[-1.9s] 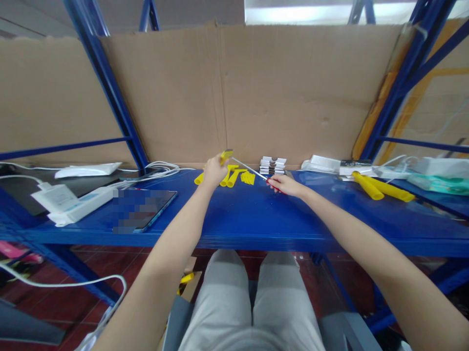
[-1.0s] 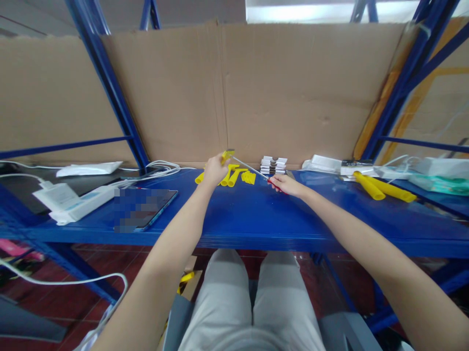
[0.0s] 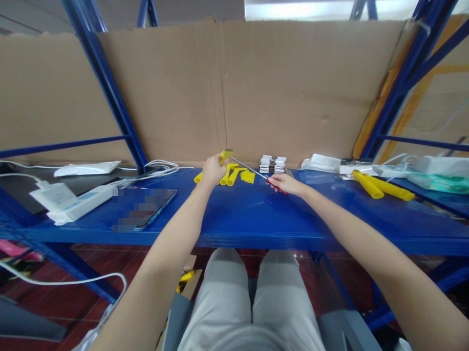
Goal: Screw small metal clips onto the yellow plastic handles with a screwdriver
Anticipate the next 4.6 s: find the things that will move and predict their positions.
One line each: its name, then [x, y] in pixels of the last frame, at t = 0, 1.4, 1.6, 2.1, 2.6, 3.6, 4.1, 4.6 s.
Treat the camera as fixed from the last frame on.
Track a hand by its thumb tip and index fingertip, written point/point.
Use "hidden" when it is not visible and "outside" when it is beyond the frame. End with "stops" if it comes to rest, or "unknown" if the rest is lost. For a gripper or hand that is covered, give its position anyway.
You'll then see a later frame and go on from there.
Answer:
yellow plastic T-shaped handle: [221, 164] [220, 166] [221, 166] [225, 169] [224, 172] [228, 175] [233, 179] [235, 179]
red-handled screwdriver: [262, 176] [263, 176] [265, 176] [271, 178] [272, 179] [272, 187] [272, 183] [272, 183]
left hand: [226, 160]/[225, 159] [227, 161]/[226, 162] [228, 162]/[227, 163] [233, 165]/[232, 167] [233, 167]/[232, 168] [238, 170]/[236, 170] [246, 174]/[248, 169] [247, 174]/[250, 168]
right hand: [265, 180]/[270, 185] [268, 182]/[271, 183] [267, 184]/[274, 180] [276, 186]/[280, 189] [276, 187]/[282, 186] [277, 193]/[280, 192] [260, 180]/[257, 178] [251, 173]/[250, 177]

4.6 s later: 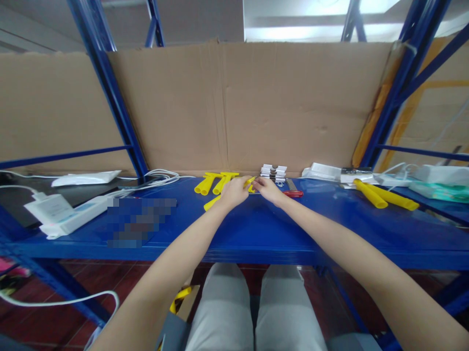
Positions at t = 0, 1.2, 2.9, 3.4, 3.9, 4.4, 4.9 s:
yellow plastic T-shaped handle: [236, 189] [231, 188] [250, 191] [257, 196] [258, 194] [234, 192] [231, 193]
left hand: [249, 184]/[251, 177] [244, 182]/[245, 174] [259, 177]/[264, 180] [265, 185]/[269, 183] [264, 181]/[268, 181] [246, 179]/[248, 178] [244, 188]/[246, 179]
right hand: [252, 182]/[251, 187] [282, 182]/[282, 183] [289, 184]/[287, 186] [289, 184]/[286, 187] [289, 184]/[287, 187] [283, 196]/[282, 196] [286, 196]/[285, 196]

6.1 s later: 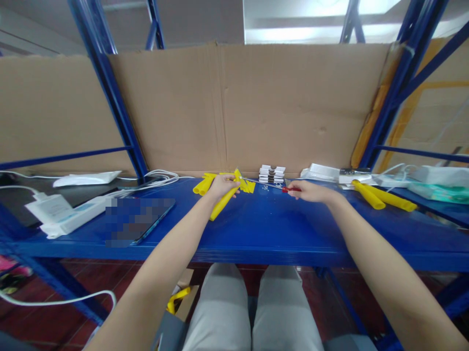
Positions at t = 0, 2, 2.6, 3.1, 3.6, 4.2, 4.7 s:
yellow plastic T-shaped handle: [228, 195] [230, 180] stops
red-handled screwdriver: [277, 187] [272, 176] [272, 177] [272, 180] stops
left hand: [241, 183]/[239, 178] [237, 173]/[237, 157] [237, 175]/[237, 159] [239, 173]/[237, 158] [237, 175]/[236, 160] stops
right hand: [288, 193]/[289, 195] [282, 180]/[280, 180] [280, 184]/[279, 184] [278, 186]/[278, 186] [277, 187]/[277, 187] stops

